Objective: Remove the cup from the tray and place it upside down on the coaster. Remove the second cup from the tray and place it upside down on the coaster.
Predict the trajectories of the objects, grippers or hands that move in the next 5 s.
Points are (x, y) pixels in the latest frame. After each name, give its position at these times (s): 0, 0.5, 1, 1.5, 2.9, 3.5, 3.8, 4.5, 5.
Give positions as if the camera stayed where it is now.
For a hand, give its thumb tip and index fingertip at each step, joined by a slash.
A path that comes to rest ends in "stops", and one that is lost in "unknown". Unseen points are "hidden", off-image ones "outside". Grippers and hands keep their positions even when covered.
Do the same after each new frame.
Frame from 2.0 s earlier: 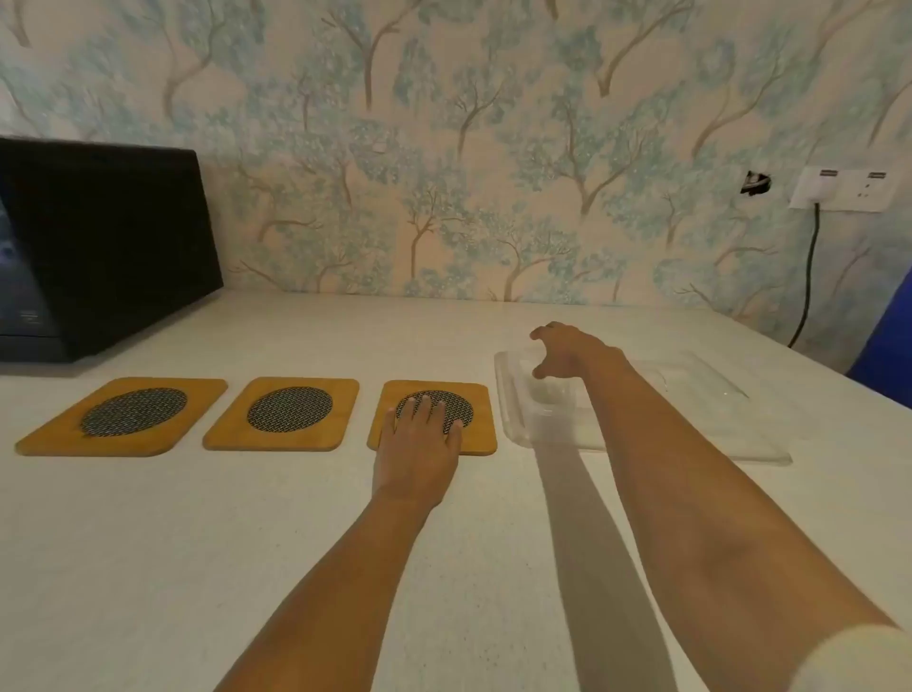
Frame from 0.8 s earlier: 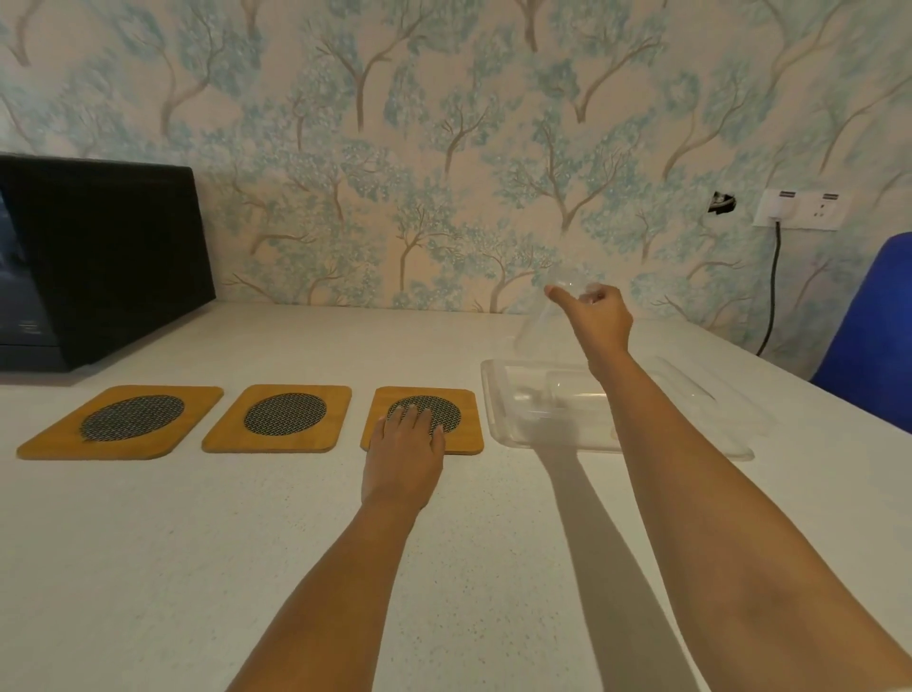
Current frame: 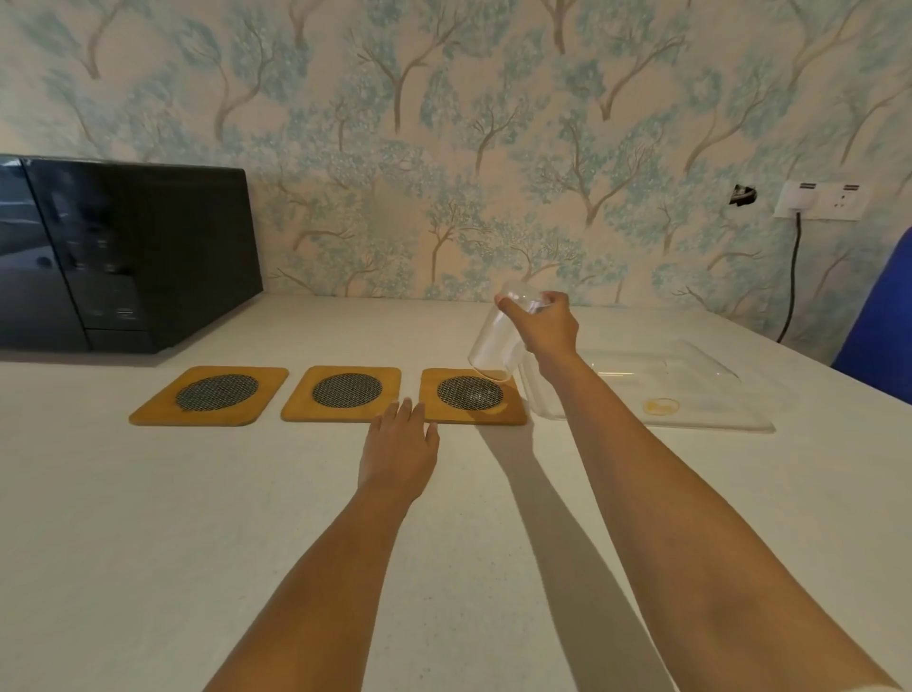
clear glass cup: (503, 337) (475, 350) (469, 358) stops
clear glass cup: (701, 368) (701, 368) (701, 368) (701, 368) (729, 373) (708, 365) (693, 326) (524, 312) (458, 337)
left hand: (431, 420)/(419, 396) (438, 420)/(422, 396) (442, 421)/(425, 397) (440, 421)/(425, 397) (568, 433)/(542, 405) (567, 434)/(541, 408) (569, 429)/(545, 404) (534, 324)/(508, 327) (477, 345)/(434, 316)
right hand: (498, 294)/(542, 294) (454, 319)/(501, 307) (446, 328)/(490, 314) (449, 342)/(498, 310) (700, 351)/(717, 332) (699, 382)/(712, 369) (684, 346)/(714, 330) (533, 350)/(553, 320) (468, 297)/(489, 315)

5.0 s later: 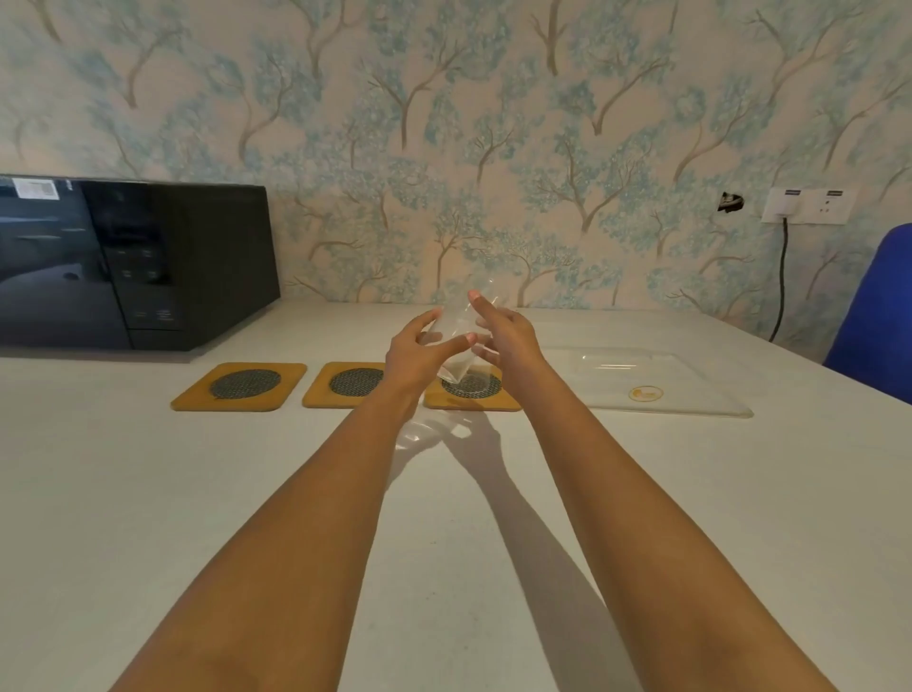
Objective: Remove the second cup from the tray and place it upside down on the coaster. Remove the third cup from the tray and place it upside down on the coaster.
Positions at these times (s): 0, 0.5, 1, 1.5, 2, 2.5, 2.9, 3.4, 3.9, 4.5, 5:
clear glass cup: (459, 328) (398, 321) (366, 341) (362, 348) stops
left hand: (475, 333)/(438, 310) (406, 314)/(355, 324) (387, 325)/(336, 309) (381, 336)/(330, 313) (382, 334)/(338, 315) (382, 336)/(341, 316) (386, 352)/(331, 323) (381, 357)/(338, 329) (374, 376)/(326, 352) (457, 417)/(449, 397) (556, 418)/(540, 393)
right hand: (467, 292)/(487, 310) (458, 314)/(462, 334) (498, 386)/(503, 373) (493, 400)/(506, 392) (492, 404)/(507, 392) (491, 403)/(505, 395) (492, 404)/(506, 395) (493, 403)/(505, 396) (496, 404)/(506, 394) (532, 396)/(533, 378) (628, 337)/(627, 320)

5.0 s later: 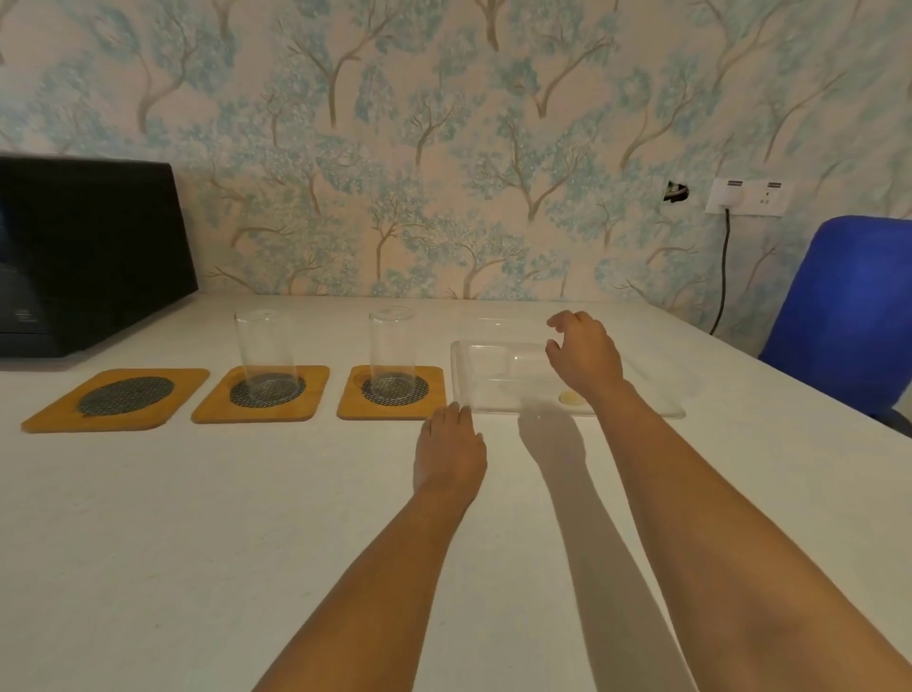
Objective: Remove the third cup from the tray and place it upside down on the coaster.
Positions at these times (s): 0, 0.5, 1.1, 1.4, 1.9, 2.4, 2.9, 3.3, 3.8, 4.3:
clear glass cup: (533, 364) (533, 364) (539, 363) (544, 336) (535, 302) (372, 313) (194, 311) (124, 313) (101, 333) (96, 350)
left hand: (477, 428)/(463, 399) (474, 421)/(454, 397) (473, 422)/(454, 400) (473, 422)/(455, 400) (459, 432)/(444, 407) (294, 465)/(293, 435) (142, 464)/(139, 432) (81, 447)/(69, 412) (84, 438)/(72, 409) (87, 436)/(71, 407)
right hand: (554, 338)/(555, 319) (540, 373)/(540, 332) (542, 372)/(530, 341) (536, 362)/(547, 319) (512, 309)/(550, 291) (356, 311)/(412, 292) (179, 309)/(255, 288) (103, 317)/(184, 294) (82, 337)/(154, 314) (73, 355)/(146, 327)

